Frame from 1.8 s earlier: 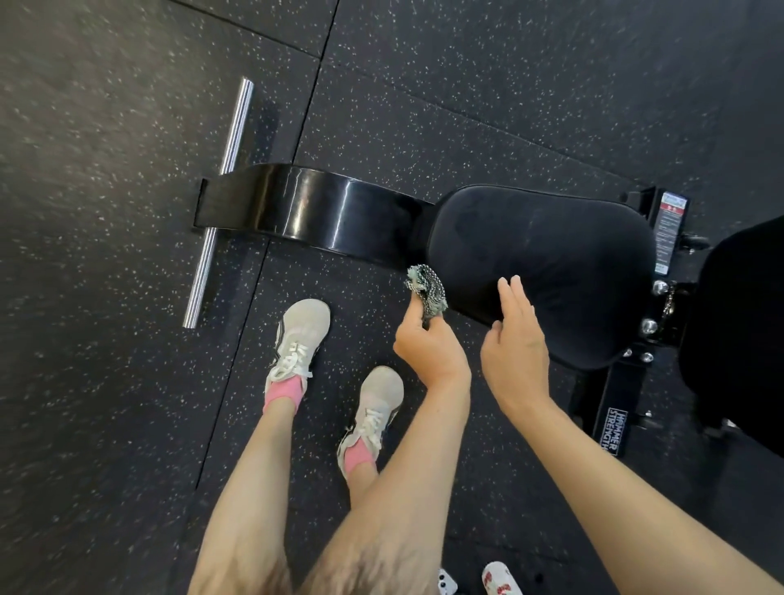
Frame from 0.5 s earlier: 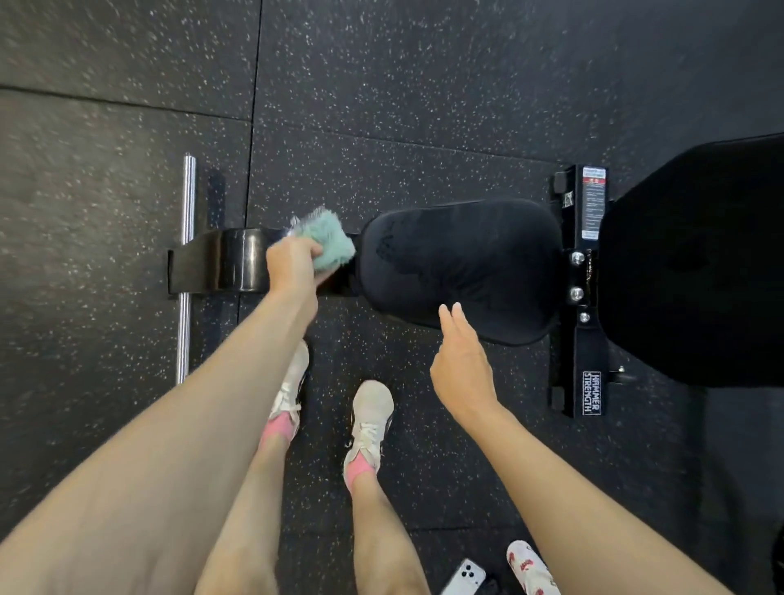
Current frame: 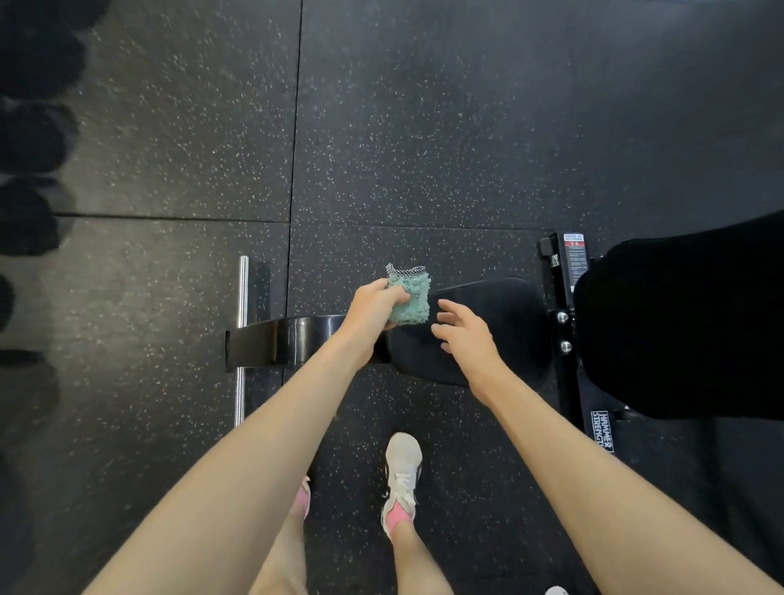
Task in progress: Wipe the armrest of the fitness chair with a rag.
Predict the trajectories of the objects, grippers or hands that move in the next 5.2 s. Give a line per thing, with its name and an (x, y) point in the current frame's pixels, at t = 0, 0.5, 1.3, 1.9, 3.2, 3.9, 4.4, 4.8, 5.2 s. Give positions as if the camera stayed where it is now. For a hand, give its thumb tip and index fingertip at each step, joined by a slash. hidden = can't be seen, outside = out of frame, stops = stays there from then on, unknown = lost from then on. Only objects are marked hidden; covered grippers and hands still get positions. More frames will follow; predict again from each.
green mesh cleaning rag: (410, 296) (384, 268) (520, 227) (556, 177) (546, 217) (482, 229) (451, 273) (461, 276) (395, 290)
left hand: (407, 299)/(409, 297) (383, 254)/(391, 258) (527, 213)/(526, 220) (567, 172)/(558, 175) (544, 212)/(556, 225) (482, 218)/(493, 235) (446, 268)/(457, 271) (455, 271)/(467, 277) (397, 288)/(403, 290)
right hand: (435, 329)/(438, 300) (383, 295)/(387, 276) (520, 249)/(521, 248) (546, 187)/(552, 193) (522, 224)/(529, 221) (416, 253)/(430, 275) (406, 293)/(407, 301) (423, 305)/(417, 300) (390, 320)/(374, 320)

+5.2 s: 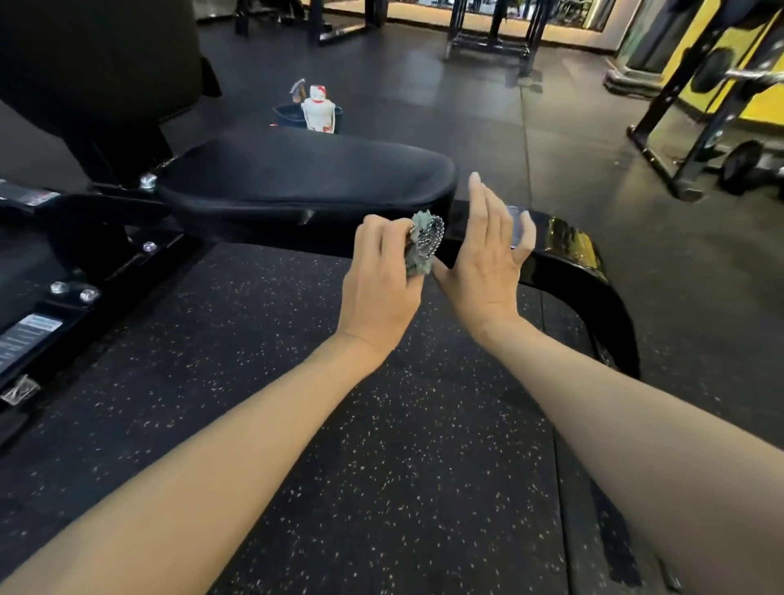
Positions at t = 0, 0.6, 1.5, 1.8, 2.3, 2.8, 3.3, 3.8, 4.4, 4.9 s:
green mesh cleaning rag: (424, 242) (357, 240) (328, 237) (333, 215) (304, 232) (230, 227) (243, 225) (120, 231) (149, 224) (174, 226)
left hand: (415, 256)/(411, 230) (358, 257)/(346, 231) (329, 247)/(317, 233) (324, 239)/(318, 219) (304, 246)/(290, 228) (229, 249)/(206, 227) (238, 240)/(228, 218) (103, 255)/(81, 232) (139, 240)/(136, 216) (160, 241)/(171, 224)
right hand: (431, 250)/(484, 181) (417, 238)/(457, 190) (369, 237)/(422, 190) (360, 240)/(394, 189) (348, 240)/(361, 186) (365, 256)/(360, 185) (321, 264)/(310, 192) (306, 254)/(293, 180) (262, 249)/(239, 181) (273, 240)/(242, 197)

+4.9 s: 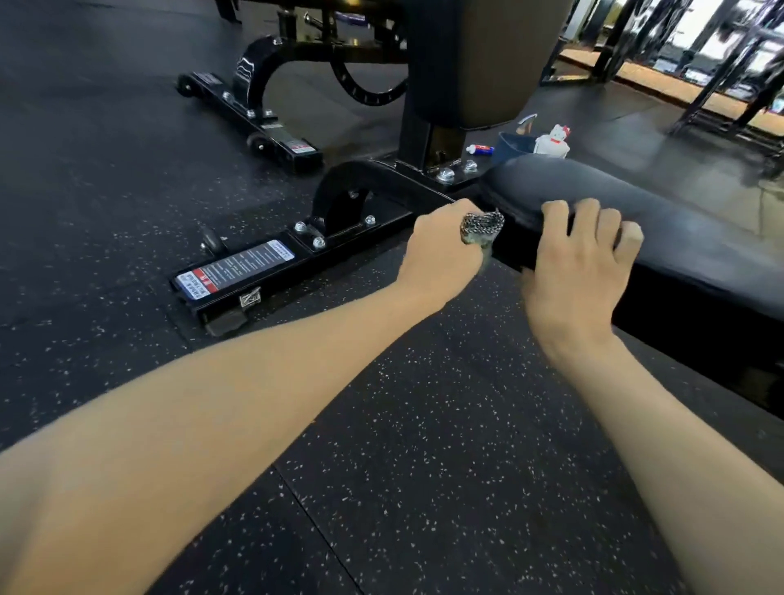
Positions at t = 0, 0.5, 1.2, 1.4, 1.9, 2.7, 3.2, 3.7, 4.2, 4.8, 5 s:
green mesh cleaning rag: (481, 229) (480, 163) (497, 213) (558, 263) (578, 276) (640, 295) (639, 283) (654, 270) outside outside outside
left hand: (462, 238)/(478, 226) (468, 185)/(481, 170) (493, 230)/(506, 195) (542, 274)/(563, 240) (559, 297)/(568, 271) (611, 321)/(638, 279) (618, 312)/(635, 266) (637, 302)/(655, 258) (770, 379)/outside outside outside
right hand: (555, 277)/(563, 228) (542, 279)/(565, 220) (547, 283)/(566, 207) (575, 308)/(603, 210) (674, 354)/(733, 262) (732, 345)/(764, 268) (743, 356)/outside (749, 354)/outside (770, 367)/outside (773, 372)/outside outside

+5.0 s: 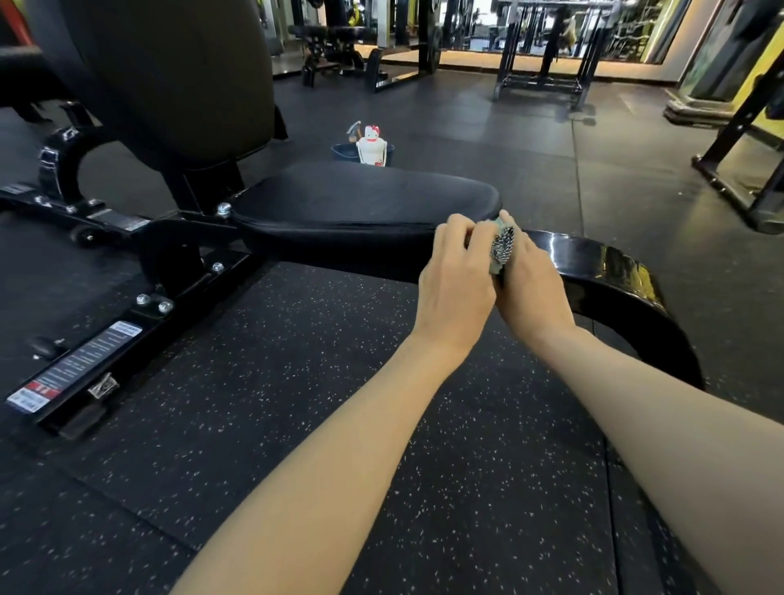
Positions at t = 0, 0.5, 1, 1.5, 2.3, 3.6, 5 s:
green mesh cleaning rag: (502, 245) (377, 251) (380, 255) (319, 247) (251, 251) (504, 293) (509, 209)
left hand: (478, 263)/(489, 238) (355, 272)/(361, 241) (374, 275)/(371, 241) (306, 269)/(302, 232) (253, 275)/(248, 257) (466, 280)/(504, 255) (507, 246)/(502, 250)
right hand: (491, 264)/(492, 219) (456, 258)/(481, 205) (413, 270)/(429, 209) (370, 278)/(360, 216) (362, 286)/(347, 218) (523, 261)/(543, 246) (579, 240)/(565, 243)

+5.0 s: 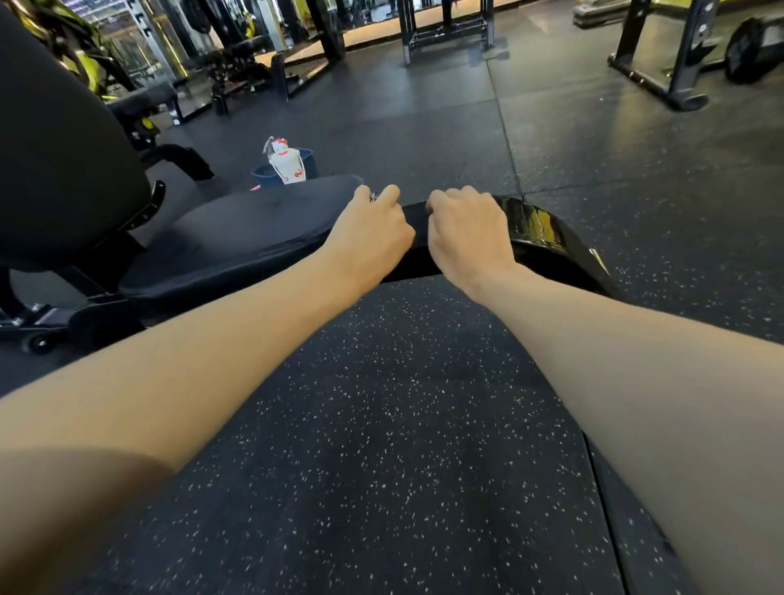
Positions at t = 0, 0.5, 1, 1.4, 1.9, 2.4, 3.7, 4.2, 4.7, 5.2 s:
green mesh cleaning rag: (372, 196) (323, 229) (270, 262) (202, 278) (124, 297) (117, 303) (180, 208) (186, 217) (159, 240) (141, 259)
left hand: (383, 231)/(384, 235) (355, 239)/(362, 250) (255, 282)/(269, 289) (213, 296)/(226, 306) (102, 326)/(127, 319) (116, 315)/(112, 308) (167, 227)/(176, 220) (166, 225)/(177, 217) (150, 265)/(165, 237) (135, 282)/(149, 253)
right hand: (442, 205)/(437, 210) (406, 209)/(407, 215) (380, 209)/(373, 201) (272, 239)/(254, 218) (197, 265)/(183, 254) (178, 285)/(169, 270) (147, 251)/(151, 245) (132, 250)/(144, 241) (134, 253)/(141, 245) (126, 242)/(146, 249)

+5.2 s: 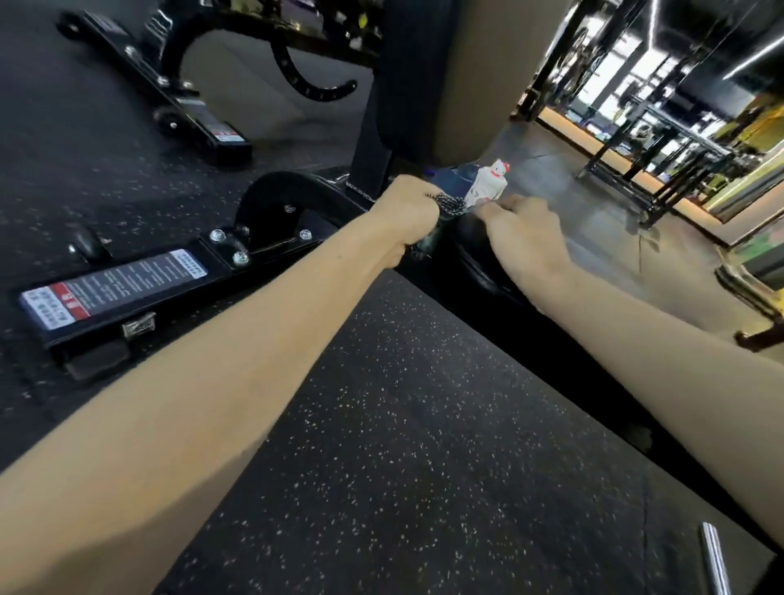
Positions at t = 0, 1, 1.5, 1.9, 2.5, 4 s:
green mesh cleaning rag: (445, 209) (504, 312) (579, 326) (742, 413) (692, 378) outside
left hand: (418, 223)/(451, 208) (481, 312)/(524, 320) (538, 325)/(569, 292) (692, 405)/(717, 386) (661, 363)/(695, 348) outside
right hand: (483, 199)/(476, 214) (653, 320)/(624, 294) (711, 390)/(693, 359) outside outside outside

